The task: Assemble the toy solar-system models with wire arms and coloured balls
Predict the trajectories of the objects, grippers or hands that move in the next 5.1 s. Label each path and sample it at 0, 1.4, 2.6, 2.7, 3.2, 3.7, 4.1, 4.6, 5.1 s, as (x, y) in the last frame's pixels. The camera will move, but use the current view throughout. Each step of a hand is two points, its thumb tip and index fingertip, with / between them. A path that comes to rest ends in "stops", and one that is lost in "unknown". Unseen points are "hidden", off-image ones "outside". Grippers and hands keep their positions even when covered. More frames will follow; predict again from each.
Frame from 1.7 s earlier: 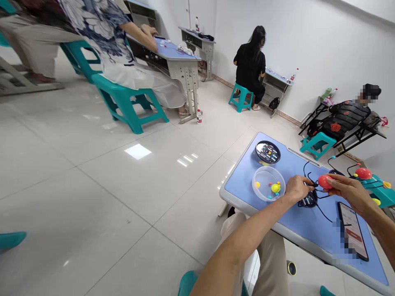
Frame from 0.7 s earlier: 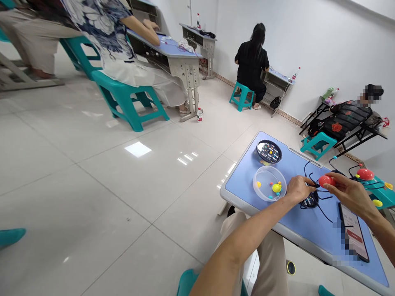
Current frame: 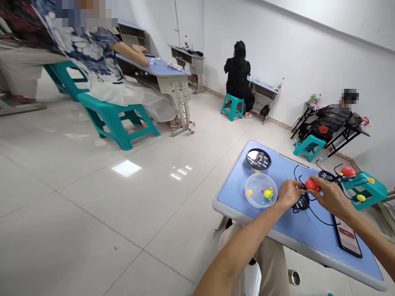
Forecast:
yellow ringed planet ball: (268, 194) hidden (324, 195) (325, 180) (306, 160) (302, 163) (299, 164) stops
left hand: (305, 192)/(304, 188) (258, 182)/(260, 183) (334, 202)/(348, 195) (331, 188)/(337, 177) (294, 166)/(292, 164) (294, 167)/(294, 165) (295, 168)/(296, 165) (294, 168)/(297, 166) (296, 168)/(299, 168)
right hand: (310, 187)/(307, 180) (270, 199)/(265, 196) (349, 200)/(327, 201) (345, 184)/(326, 183) (306, 163)/(306, 163) (302, 163)/(301, 163) (298, 165)/(297, 163) (298, 166)/(296, 164) (298, 168)/(294, 164)

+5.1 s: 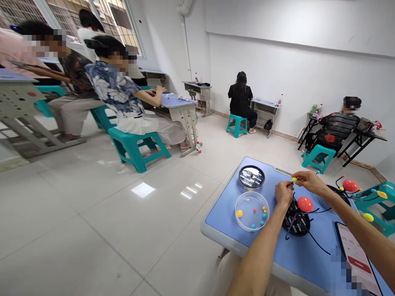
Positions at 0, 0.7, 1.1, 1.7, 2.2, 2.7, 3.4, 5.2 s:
orange planet ball: (239, 214) (239, 214) (239, 214) (246, 212) (252, 210) (366, 221) (348, 214) hidden
left hand: (293, 184)/(297, 184) (292, 186)/(297, 184) (290, 187)/(295, 185) (237, 202)/(242, 186) (236, 219)/(236, 198) (345, 235)/(344, 220) (335, 214)/(335, 208) (331, 216)/(336, 216)
right hand: (296, 183)/(291, 179) (296, 185)/(288, 180) (307, 177)/(296, 170) (259, 212)/(251, 210) (255, 215)/(252, 217) (374, 225)/(362, 217) (350, 216)/(344, 212) unknown

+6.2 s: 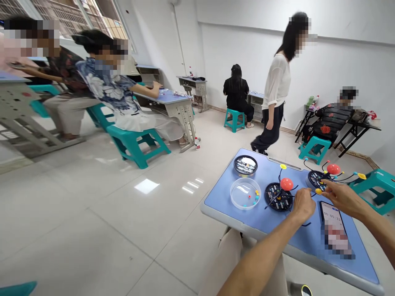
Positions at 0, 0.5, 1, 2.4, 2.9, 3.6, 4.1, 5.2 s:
teal planet ball: hidden hidden hidden (325, 225) (315, 222) (313, 222) hidden (309, 222)
left hand: (309, 198)/(314, 190) (246, 205)/(251, 199) (237, 207)/(240, 205) (306, 230)/(308, 217) (306, 226)/(314, 229) (309, 227)/(316, 229) (308, 227)/(313, 235) (276, 242)/(282, 233)
right hand: (323, 191)/(319, 183) (266, 189)/(267, 196) unknown

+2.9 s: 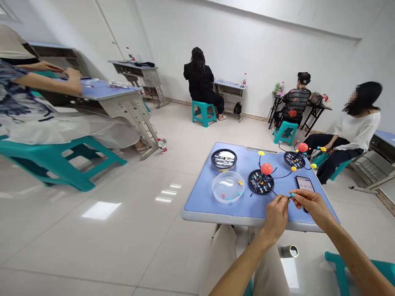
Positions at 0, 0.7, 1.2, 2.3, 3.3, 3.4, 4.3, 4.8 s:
small red planet ball: (223, 196) (223, 196) (223, 196) (223, 196) (231, 198) (235, 203) (256, 215) (259, 191)
left hand: (287, 201)/(293, 201) (289, 201)/(295, 200) (288, 201)/(292, 206) (263, 223)/(268, 213) (223, 213)/(219, 202) (229, 215)/(228, 203) (252, 225)/(256, 214) (249, 197)/(247, 187)

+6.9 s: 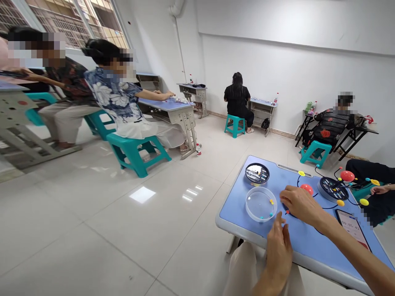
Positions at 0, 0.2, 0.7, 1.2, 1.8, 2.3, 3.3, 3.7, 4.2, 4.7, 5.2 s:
small blue planet ball: (261, 216) (261, 216) (264, 211) (269, 202) (310, 252) (349, 269) (304, 176) (300, 177) stops
right hand: (284, 198)/(283, 206) (273, 202)/(274, 207) (260, 214)/(257, 213) (269, 200)/(263, 201) (313, 251)/(302, 252) (355, 269)/(338, 270) (303, 176)/(300, 176) (300, 177)/(298, 178) (300, 179)/(296, 180) (302, 179)/(295, 184) (300, 180)/(300, 185)

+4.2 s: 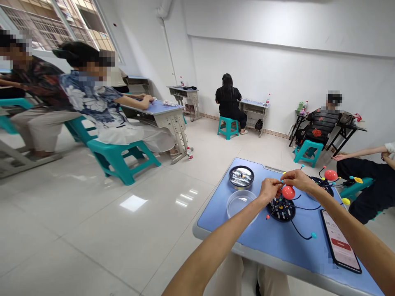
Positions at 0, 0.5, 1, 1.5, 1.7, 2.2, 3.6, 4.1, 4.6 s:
small orange planet ball: (256, 205) (256, 205) (256, 205) (256, 205) hidden hidden (320, 239) (312, 198) (304, 193)
left hand: (284, 184)/(286, 186) (284, 187)/(285, 188) (283, 188)/(286, 188) (247, 190)/(248, 195) (234, 205)/(236, 210) (233, 209)/(234, 216) (288, 263)/(295, 255) (295, 225)/(299, 216) (303, 211)/(299, 198)
right hand: (283, 182)/(280, 183) (285, 182)/(279, 187) (284, 183)/(284, 188) (269, 187)/(269, 192) (254, 202)/(252, 207) (253, 207)/(249, 209) (326, 242)/(315, 235) (314, 199)/(311, 196) (306, 195)/(302, 195)

